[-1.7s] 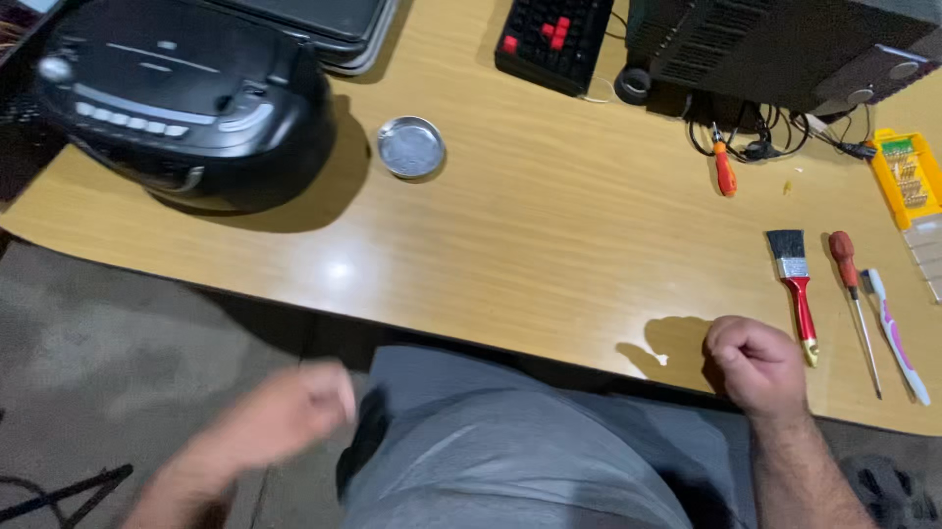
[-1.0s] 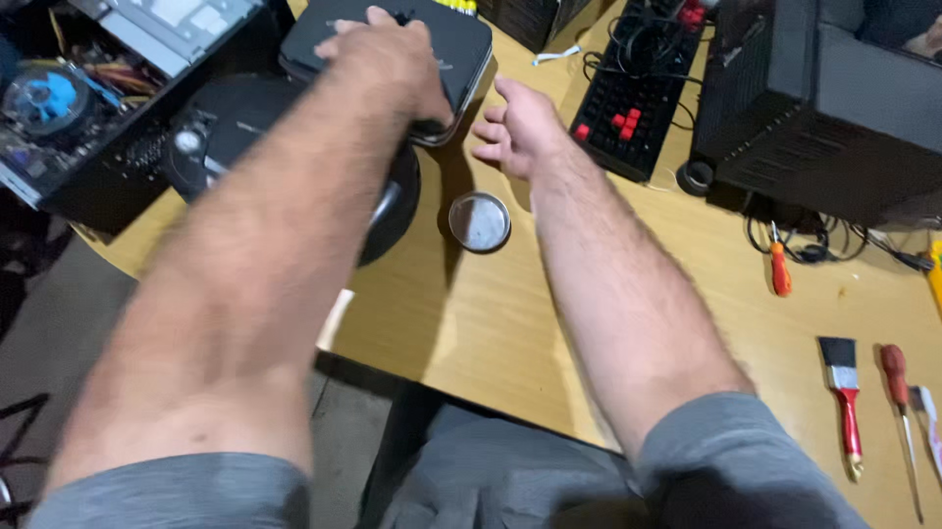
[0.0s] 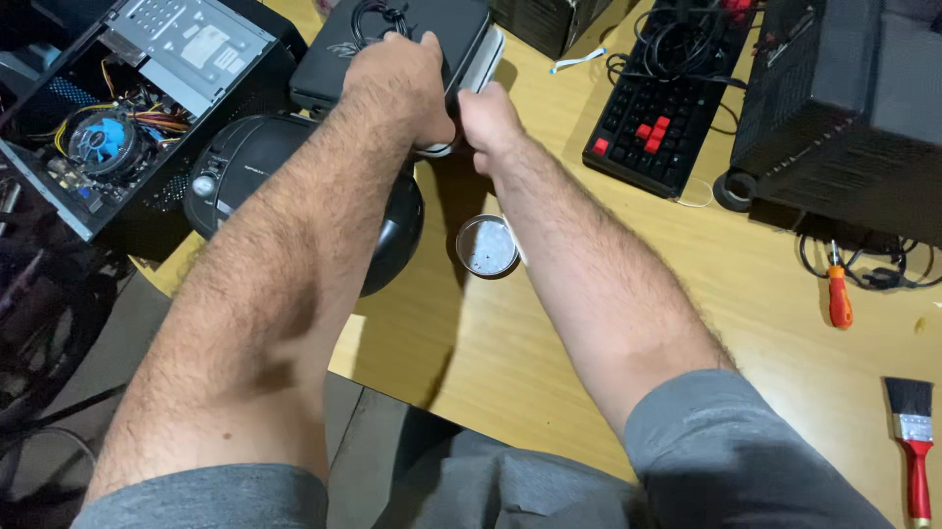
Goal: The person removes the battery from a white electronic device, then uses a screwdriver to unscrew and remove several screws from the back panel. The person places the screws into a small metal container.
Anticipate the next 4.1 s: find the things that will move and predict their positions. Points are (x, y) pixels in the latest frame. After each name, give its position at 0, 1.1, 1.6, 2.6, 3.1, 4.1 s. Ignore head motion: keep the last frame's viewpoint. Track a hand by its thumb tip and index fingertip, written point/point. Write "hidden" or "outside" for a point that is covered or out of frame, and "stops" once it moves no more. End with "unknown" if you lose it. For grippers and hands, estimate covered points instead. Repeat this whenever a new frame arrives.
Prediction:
white netbook with logo sticker: (474, 76) (718, 365) (735, 438) (729, 441) (822, 482) (717, 434)
black laptop with coiled cable: (390, 59) (419, 92) (491, 120) stops
left hand: (445, 121)/(430, 27) (450, 160)/(440, 86) (562, 174)/(570, 108) (586, 490)/(673, 413) outside/(726, 425) (630, 433)/(603, 382)
right hand: (464, 98)/(458, 98) (812, 433)/(809, 373) (815, 503)/(809, 454) outside/(841, 483) outside (755, 494)/(812, 428)

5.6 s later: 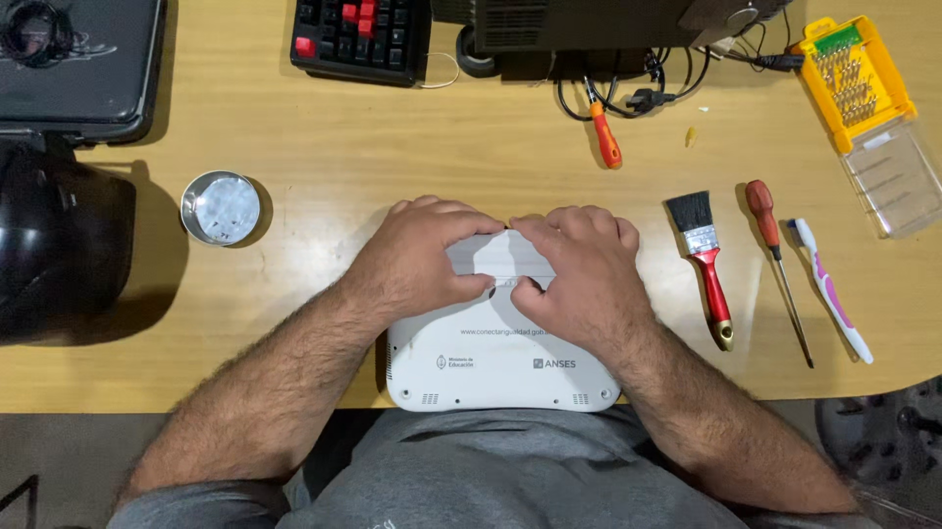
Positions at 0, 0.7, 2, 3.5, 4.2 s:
white battery pack with black label: (503, 253) (507, 252) (463, 132) (464, 87) (456, 83)
left hand: (488, 285)/(500, 229) (475, 268)/(479, 249) (444, 160)/(448, 112) (443, 107)/(446, 71) (448, 214)/(461, 195)
right hand: (522, 282)/(521, 230) (525, 281)/(521, 229) (569, 220)/(579, 183) (560, 230)/(562, 209) (800, 280)/(794, 278)

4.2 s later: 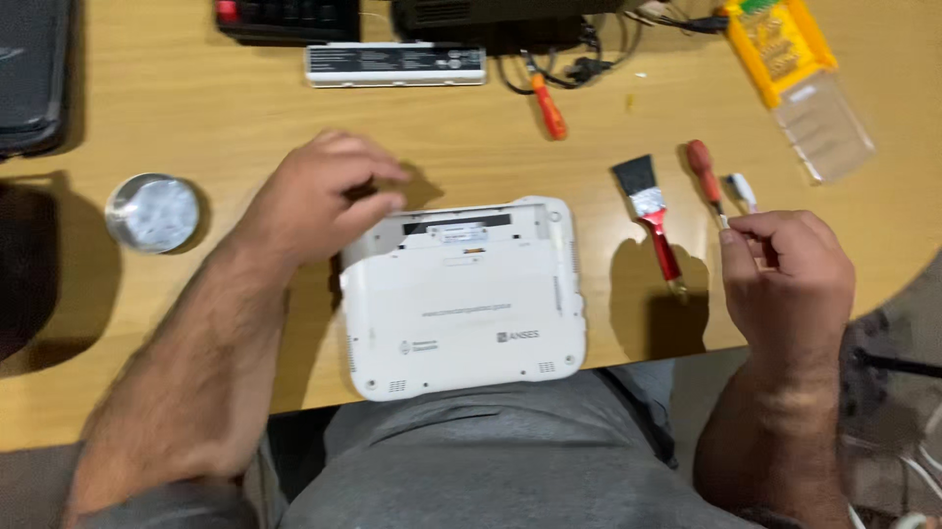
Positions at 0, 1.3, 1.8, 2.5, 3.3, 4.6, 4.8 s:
short orange-handled screwdriver: (546, 101) (546, 101) (544, 96) (569, 163) (551, 197) (552, 207) (556, 204)
small round metal container: (153, 213) (153, 213) (153, 213) (153, 213) (153, 213) (153, 213) (164, 194)
red-handled paintbrush: (652, 220) (712, 214) stops
left hand: (401, 196)/(412, 176) (397, 207)/(403, 198) (386, 206)/(404, 194) (385, 207)/(406, 196) (390, 205)/(401, 205) (228, 225)/(131, 147) (208, 214)/(153, 165)
right hand: (742, 230)/(737, 229) (718, 251)/(734, 237) (536, 127)/(570, 106) (582, 173)/(579, 133) (550, 201)/(557, 186) (552, 213)/(563, 192) (549, 210)/(562, 190)

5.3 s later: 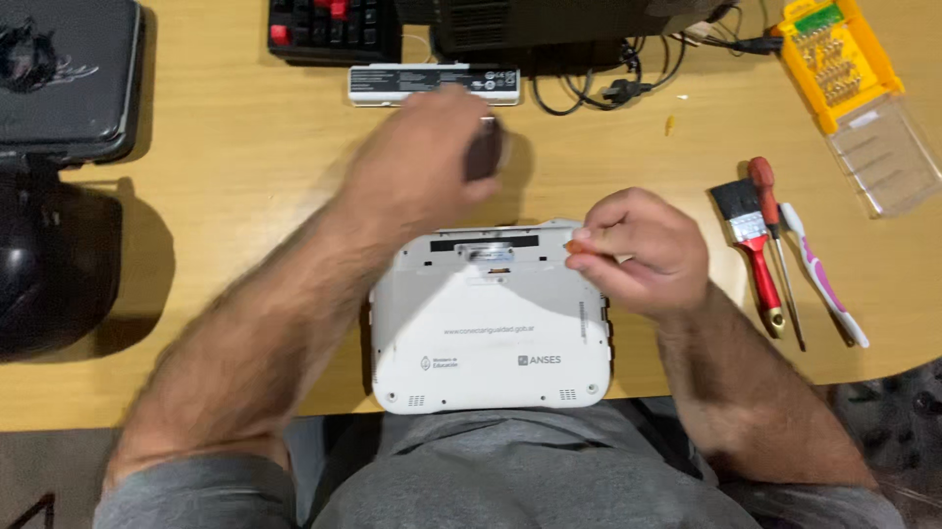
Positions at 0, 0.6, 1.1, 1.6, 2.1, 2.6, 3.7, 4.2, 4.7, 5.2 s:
short orange-handled screwdriver: (578, 247) (584, 241) (589, 235) (580, 237) (583, 239) hidden (578, 228) (579, 229) (579, 224) (580, 233)
small round metal container: (471, 148) (644, 166) (639, 156) stops
left hand: (494, 191)/(486, 134) (627, 207)/(673, 142) (502, 251)/(509, 222) (509, 257)/(521, 230) (532, 259)/(544, 219) (596, 258)/(579, 228) (470, 222)/(473, 212) (471, 227)/(472, 220) stops
right hand: (566, 259)/(579, 241) (563, 262)/(572, 245) (582, 244)/(569, 225) (590, 242)/(583, 234) (579, 239)/(582, 226) (582, 245)/(580, 228) (605, 219)/(586, 216) (587, 231)/(584, 213) (603, 223)/(580, 206) (604, 234)/(584, 217)

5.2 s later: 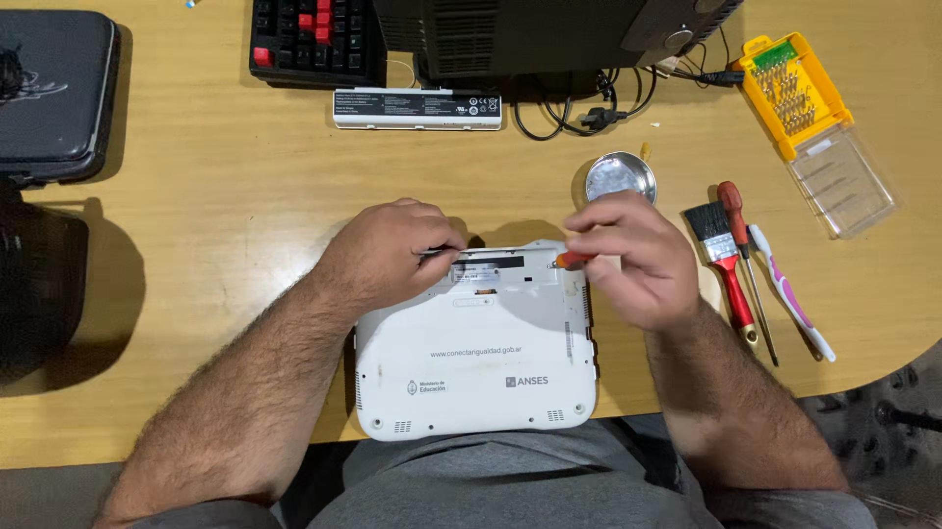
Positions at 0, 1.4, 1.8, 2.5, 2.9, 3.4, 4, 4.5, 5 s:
short orange-handled screwdriver: (571, 260) (571, 257) (574, 258) (577, 256) (592, 255) (576, 273) hidden hidden (670, 207)
left hand: (456, 254)/(458, 251) (457, 254)/(458, 249) (458, 255)/(458, 248) (458, 256)/(458, 248) (517, 297)/(501, 269) (511, 287)/(499, 284) (519, 319)/(501, 322) (494, 287)/(483, 271) (437, 243)/(435, 242)
right hand: (591, 259)/(572, 243) (587, 249)/(562, 236) (568, 252)/(564, 235) (577, 250)/(578, 236) (610, 258)/(630, 239) (594, 277)/(609, 267) (526, 317)/(512, 309) (612, 213)/(603, 209) (645, 215)/(640, 192)

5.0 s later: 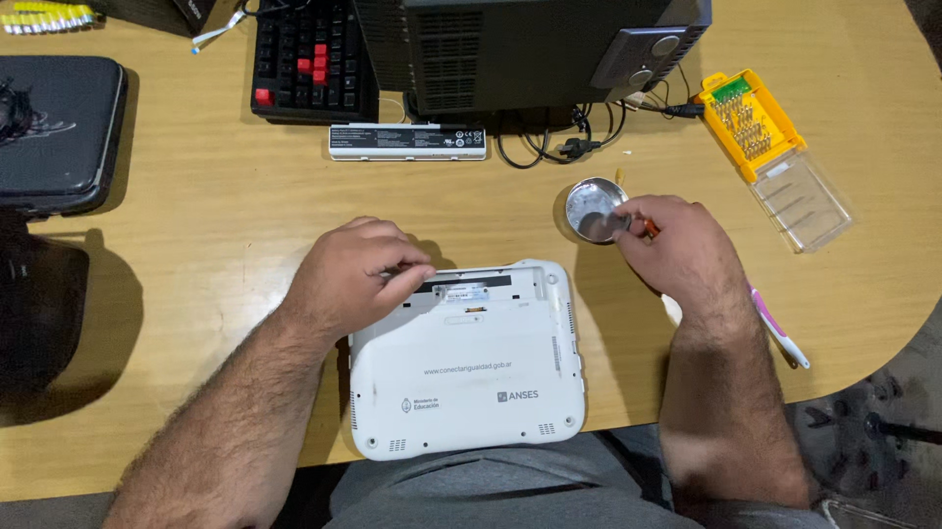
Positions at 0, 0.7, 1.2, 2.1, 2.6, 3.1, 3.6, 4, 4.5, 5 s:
short orange-handled screwdriver: (645, 228) (603, 225) (513, 266) (504, 283) (506, 287) (502, 285) (497, 283) (495, 285) (504, 278) (496, 280)
left hand: (429, 265)/(427, 264) (429, 275)/(436, 271) (413, 263)/(429, 265) (409, 264)/(428, 266) (409, 263)/(430, 266) (409, 265)/(429, 268) (406, 265)/(426, 266) (472, 294)/(489, 271) (505, 297)/(491, 274) (457, 265)/(461, 261)
right hand: (622, 235)/(616, 215) (584, 236)/(585, 215) (498, 273)/(499, 249) (491, 285)/(490, 277) (491, 286)/(490, 279) (492, 293)/(485, 289) (499, 281)/(498, 270) (513, 270)/(485, 275) (511, 274)/(485, 268) (510, 264)/(489, 264)

